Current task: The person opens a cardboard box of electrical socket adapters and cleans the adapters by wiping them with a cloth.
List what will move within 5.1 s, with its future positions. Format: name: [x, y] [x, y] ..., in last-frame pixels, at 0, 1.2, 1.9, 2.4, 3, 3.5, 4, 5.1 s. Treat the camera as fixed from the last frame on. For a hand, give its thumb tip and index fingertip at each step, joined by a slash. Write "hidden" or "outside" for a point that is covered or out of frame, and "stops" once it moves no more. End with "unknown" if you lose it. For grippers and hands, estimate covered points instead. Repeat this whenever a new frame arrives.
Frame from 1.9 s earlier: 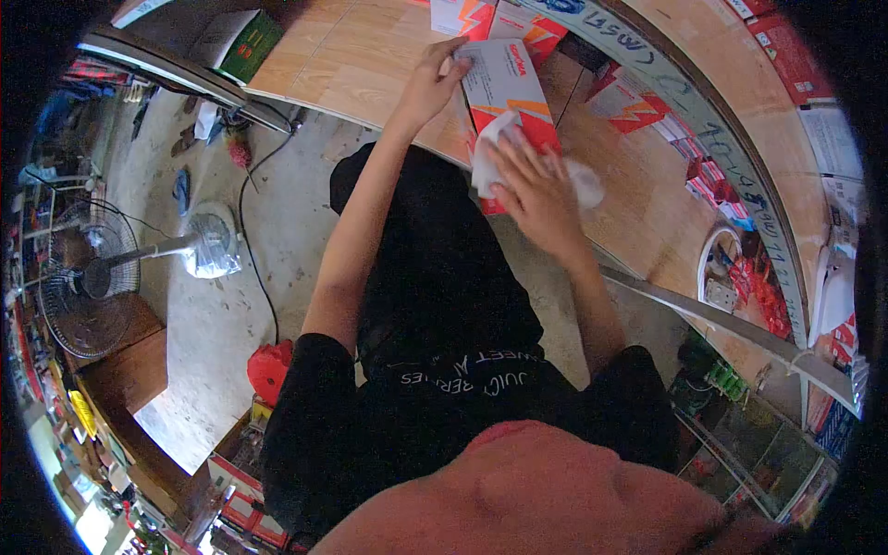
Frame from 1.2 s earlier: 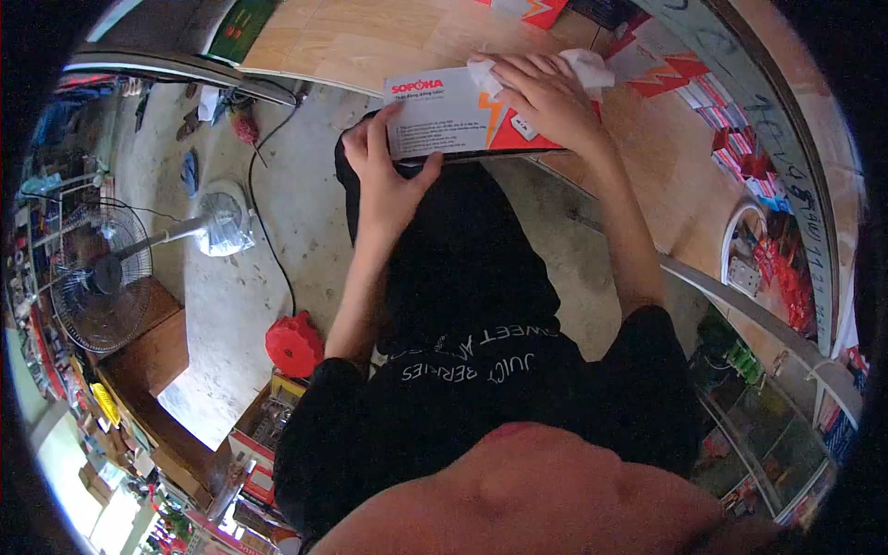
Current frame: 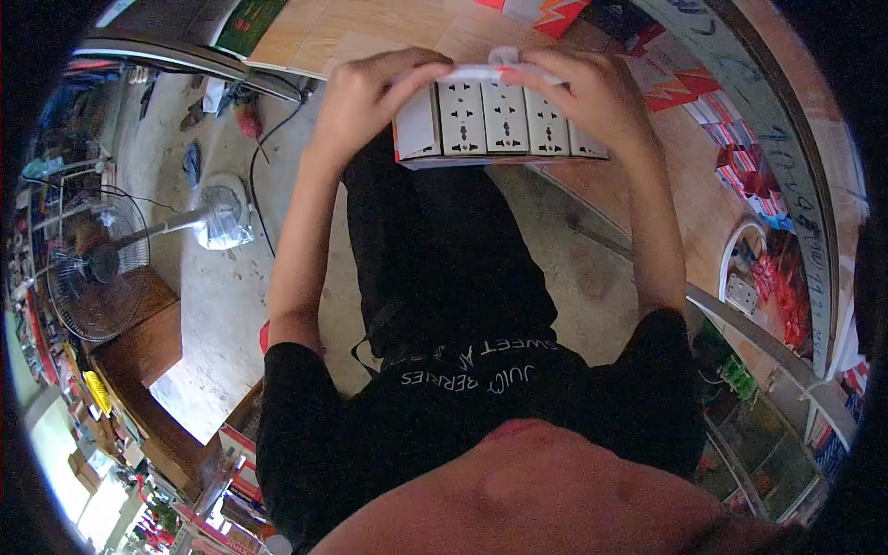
white wiping cloth: [590, 65] [643, 119] [648, 126] [587, 111] [665, 126] [486, 11] [468, 5] [501, 26]
white socket adapter: [462, 118] [462, 118] [462, 118] [462, 118] [466, 122] [464, 27] [453, 19] [486, 28]
left hand: [438, 79]/[439, 63] [363, 125]/[384, 70] [385, 108]/[386, 77] [461, 124]/[434, 80] [487, 111]/[452, 83] outside outside outside/[492, 15]
right hand: [523, 81]/[515, 56] [629, 126]/[645, 115] [635, 127]/[650, 117] [544, 123]/[556, 87] [659, 120]/[665, 121] [471, 48]/[469, 10] [448, 21]/outside outside

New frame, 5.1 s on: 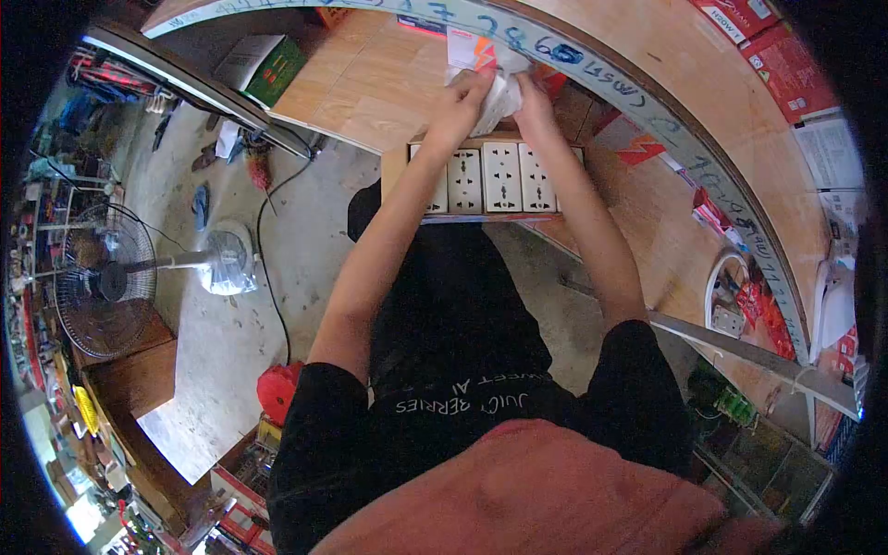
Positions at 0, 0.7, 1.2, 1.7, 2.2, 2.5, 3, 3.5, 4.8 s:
white wiping cloth: [498, 97] [484, 76] [477, 88] [478, 79] [476, 78] [474, 84] [479, 88] [477, 85] [480, 80]
white socket adapter: [486, 100] [474, 104] [468, 105] stops
left hand: [484, 75]/[491, 88] [456, 63]/[478, 73] [445, 67]/[469, 70] [437, 68]/[462, 74] [437, 70]/[436, 72] [211, 132]/[220, 47] unknown
right hand: [517, 67]/[505, 61] [481, 79]/[482, 65] [458, 102]/[477, 60] [459, 101]/[476, 58] [459, 111]/[479, 60] [459, 101]/[471, 62] [464, 107]/[481, 64] [464, 105]/[476, 65] [463, 100]/[478, 63]

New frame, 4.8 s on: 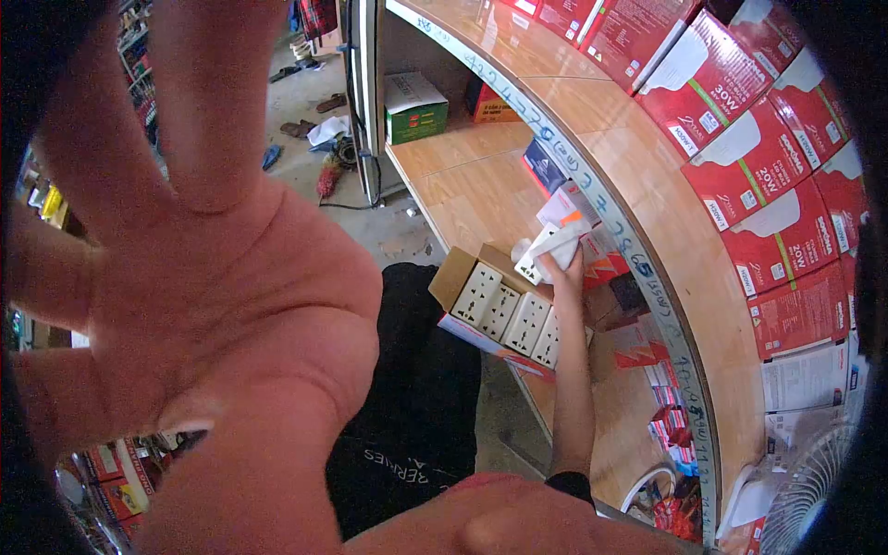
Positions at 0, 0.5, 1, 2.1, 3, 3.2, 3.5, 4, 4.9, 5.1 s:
white wiping cloth: [559, 246] [558, 244] [573, 245] [498, 313] [476, 348] [484, 337] [467, 342] [478, 331] [505, 364] [467, 371]
white socket adapter: [542, 253] [541, 252] [550, 254] [456, 334] [467, 326] [466, 347] [451, 324] [465, 313] [489, 353] [463, 311]
left hand: [197, 422]/[112, 281] [551, 399]/[608, 326] [534, 276]/[543, 248] [438, 300]/[474, 290] [458, 292]/[481, 287] [463, 309]/[491, 306] [465, 332]/[469, 284] [456, 299]/[478, 278] [475, 320]/[499, 306] [441, 266]/[484, 259]
right hand: [541, 253]/[565, 232] [542, 254]/[569, 233] [553, 251]/[568, 235] [441, 349]/[464, 302] [463, 358]/[491, 319] [487, 342]/[513, 297] [449, 364]/[478, 312] [465, 359]/[466, 320] [518, 351]/[523, 320] [476, 366]/[474, 336]

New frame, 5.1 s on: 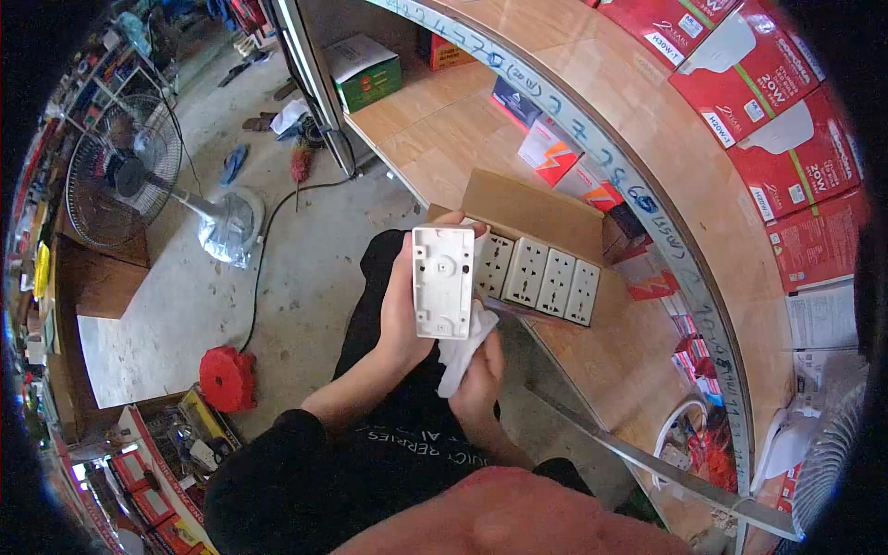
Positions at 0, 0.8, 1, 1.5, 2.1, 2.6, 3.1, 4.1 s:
white wiping cloth: [465, 341] [476, 332] [496, 324] [481, 337] [477, 320] [513, 313] [511, 283] [461, 302]
white socket adapter: [443, 282] [442, 298] [458, 326] [442, 283] [473, 296] [479, 336] [467, 329] [464, 271]
left hand: [406, 237]/[457, 218] [409, 242]/[476, 241] [434, 264]/[493, 272] [405, 241]/[459, 244] [471, 290]/[475, 260] [486, 315]/[498, 274] [477, 315]/[493, 278] [445, 257]/[451, 224]
right hand: [473, 335]/[467, 301] [475, 352]/[472, 311] [503, 334]/[504, 292] [467, 367]/[456, 336] [476, 354]/[462, 327] [519, 329]/[518, 293] [503, 311]/[496, 273] [445, 341]/[431, 309]

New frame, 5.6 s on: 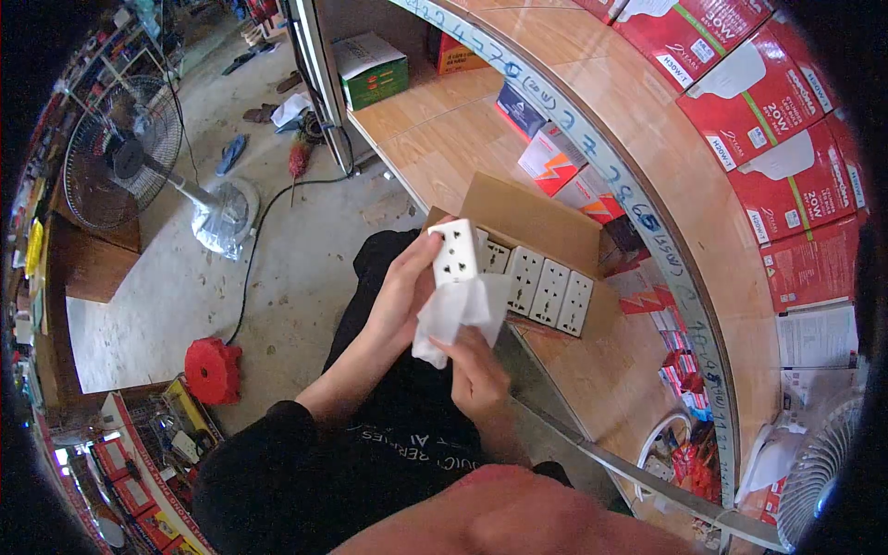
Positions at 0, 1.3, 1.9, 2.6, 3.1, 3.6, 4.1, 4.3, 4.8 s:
white wiping cloth: [459, 314] [478, 356] [523, 326] [523, 333] [487, 314] [484, 298] [511, 301] [485, 300] [524, 274]
white socket adapter: [457, 264] [447, 185] stops
white socket adapter: [479, 241] [479, 241] [476, 252] [489, 249] [497, 272] [478, 272] [491, 312] [480, 284] [491, 332]
left hand: [437, 237]/[459, 227] [452, 166]/[448, 162] [473, 249]/[464, 218] [476, 275]/[476, 221] [456, 258]/[484, 237] [442, 264]/[458, 224] [478, 313]/[497, 272] [448, 270]/[473, 239] [489, 335]/[499, 291]
right hand: [452, 354]/[435, 339] [486, 372]/[482, 349] [536, 338]/[536, 308] [538, 339]/[543, 314] [483, 339]/[485, 304] [461, 327]/[461, 294] [492, 313]/[508, 279] [439, 333]/[436, 302] [541, 300]/[538, 266]

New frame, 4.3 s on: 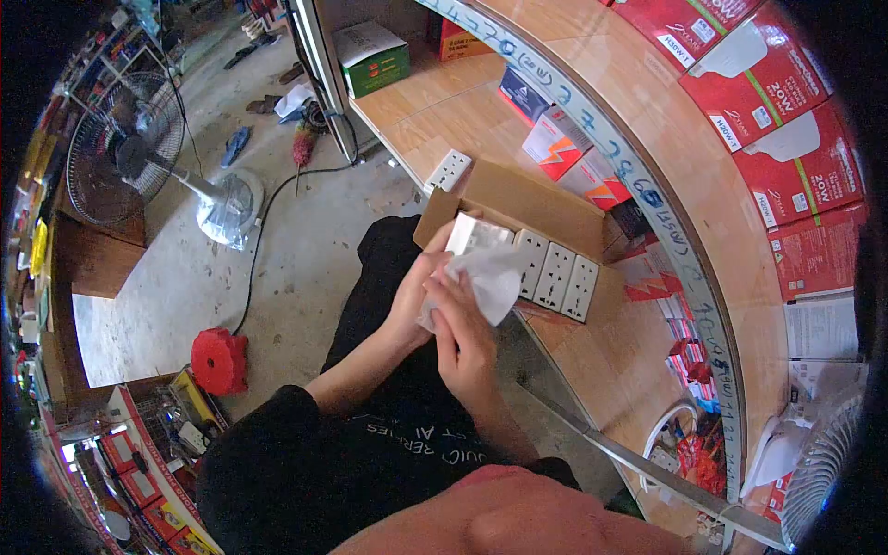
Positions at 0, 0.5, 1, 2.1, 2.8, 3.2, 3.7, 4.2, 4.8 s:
white wiping cloth: [486, 282] [526, 255] [512, 273] [469, 294] [489, 301] [506, 304] [459, 297] [460, 296] [453, 309]
white socket adapter: [469, 253] [495, 309] [477, 278] [446, 265] [440, 282] [456, 286] [440, 261] [438, 264] [430, 262]
left hand: [448, 251]/[474, 221] [490, 318]/[501, 273] [479, 287]/[486, 229] [432, 236]/[465, 220] [424, 265]/[452, 256] [431, 272]/[460, 267] [428, 226]/[466, 213] [420, 232]/[458, 213] [411, 224]/[449, 211]
right hand: [439, 315]/[435, 283] [543, 281]/[539, 247] [499, 303]/[512, 258] [459, 324]/[449, 301] [479, 322]/[488, 289] [481, 344]/[492, 309] [455, 331]/[464, 296] [462, 315]/[472, 277] [456, 323]/[463, 288]

